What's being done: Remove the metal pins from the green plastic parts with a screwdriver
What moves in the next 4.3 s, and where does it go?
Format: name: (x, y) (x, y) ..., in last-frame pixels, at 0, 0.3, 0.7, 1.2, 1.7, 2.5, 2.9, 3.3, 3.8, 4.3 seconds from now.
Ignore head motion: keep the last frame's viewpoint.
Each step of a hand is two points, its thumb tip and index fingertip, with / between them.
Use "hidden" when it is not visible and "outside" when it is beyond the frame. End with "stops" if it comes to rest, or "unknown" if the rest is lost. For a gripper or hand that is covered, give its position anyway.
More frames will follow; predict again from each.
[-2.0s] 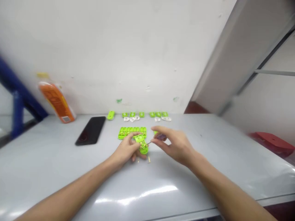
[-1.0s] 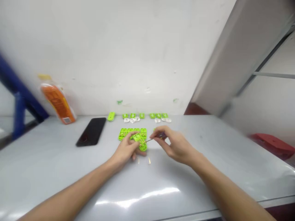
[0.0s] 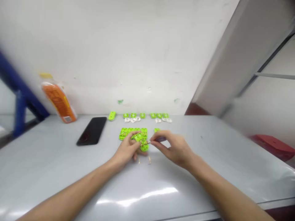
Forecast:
small purple-handled screwdriver: (156, 141) (156, 140) (156, 140) (157, 140) (160, 136) (161, 137) (168, 128) (169, 139) (169, 143) (165, 139)
green plastic switch housing: (141, 142) (141, 142) (141, 142) (141, 142) (137, 136) (138, 134) (142, 135) (151, 135) stops
green plastic switch housing: (157, 131) (157, 131) (157, 131) (157, 131) (157, 131) (157, 131) (157, 131) (157, 131) (165, 132) (154, 130)
left hand: (143, 141)/(141, 133) (143, 141)/(141, 133) (143, 141)/(141, 133) (142, 141)/(140, 133) (140, 138)/(137, 129) (140, 135)/(137, 127) (142, 134)/(144, 127) (153, 131)/(155, 127) (160, 138)/(161, 127) (149, 140)/(146, 123)
right hand: (154, 143)/(153, 139) (157, 143)/(153, 137) (157, 144)/(153, 137) (157, 142)/(155, 139) (159, 138)/(160, 138) (158, 138)/(159, 138) (172, 130)/(168, 132) (177, 144)/(173, 144) (172, 147)/(171, 147) (153, 165)/(150, 161)

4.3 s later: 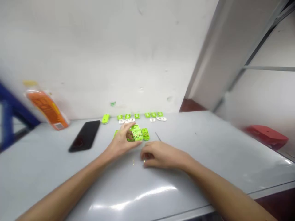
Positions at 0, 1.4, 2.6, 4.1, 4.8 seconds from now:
green plastic switch housing: (137, 133) (133, 143) (120, 135) (129, 140) (133, 145)
small brass pin: (144, 161) (141, 141) hidden hidden hidden
small brass pin: (134, 162) (134, 162) (134, 162) (139, 142) (138, 141)
left hand: (141, 141)/(138, 123) (139, 147)/(137, 133) (132, 137)/(125, 126) (137, 145)/(133, 131) (139, 147)/(137, 132)
right hand: (146, 165)/(144, 162) (143, 140)/(141, 141) (137, 151)/(137, 150) (143, 148)/(138, 149) (143, 143)/(137, 144)

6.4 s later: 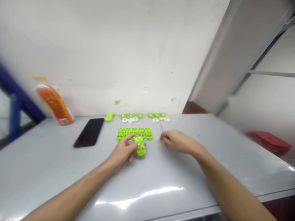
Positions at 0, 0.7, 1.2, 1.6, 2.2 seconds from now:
small purple-handled screwdriver: (164, 136) (156, 139) (155, 139) (153, 140) (152, 139)
right hand: (164, 142)/(162, 143) (156, 140)/(152, 141) (155, 140)/(151, 141) (152, 142)/(148, 132) (154, 141)/(147, 127)

